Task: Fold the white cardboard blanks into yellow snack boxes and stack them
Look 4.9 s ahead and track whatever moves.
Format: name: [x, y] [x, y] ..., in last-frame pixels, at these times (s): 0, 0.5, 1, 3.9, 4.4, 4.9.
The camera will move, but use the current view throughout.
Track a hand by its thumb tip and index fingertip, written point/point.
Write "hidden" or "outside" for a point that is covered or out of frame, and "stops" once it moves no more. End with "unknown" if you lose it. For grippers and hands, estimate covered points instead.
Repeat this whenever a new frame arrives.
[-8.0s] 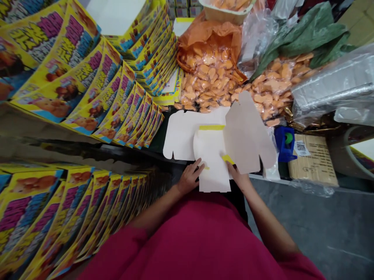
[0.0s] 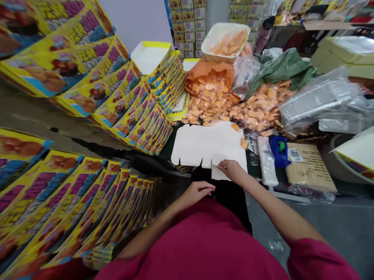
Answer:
white and yellow cardboard snack box blank: [210, 146] [208, 142] [206, 141] [223, 145] [224, 142] [238, 130]
left hand: [214, 189]/[217, 190] [217, 178]/[218, 181] [208, 148]/[210, 148] [216, 162]/[214, 160] unknown
right hand: [218, 166]/[219, 170] [227, 150]/[231, 157] [229, 176]/[225, 174] [232, 172]/[242, 160] [237, 161]/[240, 154] [234, 158]/[236, 154]

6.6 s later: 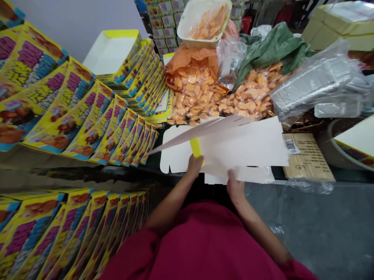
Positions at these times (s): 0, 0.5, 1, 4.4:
white and yellow cardboard snack box blank: [228, 146] [220, 138] [210, 151] [203, 156]
right hand: [225, 170]/[229, 159] [226, 170]/[228, 164] [239, 176]/[237, 173] [222, 164]/[220, 159]

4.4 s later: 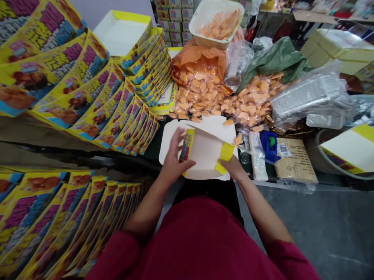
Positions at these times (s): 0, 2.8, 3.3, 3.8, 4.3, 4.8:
white and yellow cardboard snack box blank: [169, 138] [169, 138] [169, 138] [188, 160] [199, 147] [193, 143]
left hand: [193, 163]/[181, 135] outside outside/[48, 269] [137, 176]/[134, 164] [176, 176]/[178, 173] [196, 175]/[197, 170]

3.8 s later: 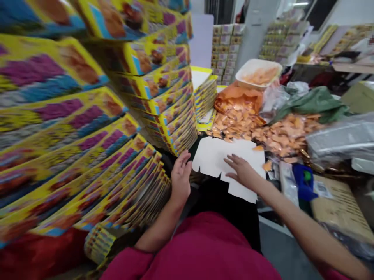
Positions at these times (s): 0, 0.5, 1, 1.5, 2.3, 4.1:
white and yellow cardboard snack box blank: [227, 163] [229, 163] [227, 160] [224, 161] [235, 172] [236, 165]
left hand: [192, 162]/[189, 154] [211, 176]/[211, 175] [227, 182]/[227, 179] [223, 152]/[228, 155] [232, 175]/[228, 168] unknown
right hand: [229, 176]/[227, 161] [226, 179]/[225, 173] [236, 156]/[239, 165] [269, 171]/[266, 164] [255, 183]/[255, 183] [253, 183]/[265, 179]

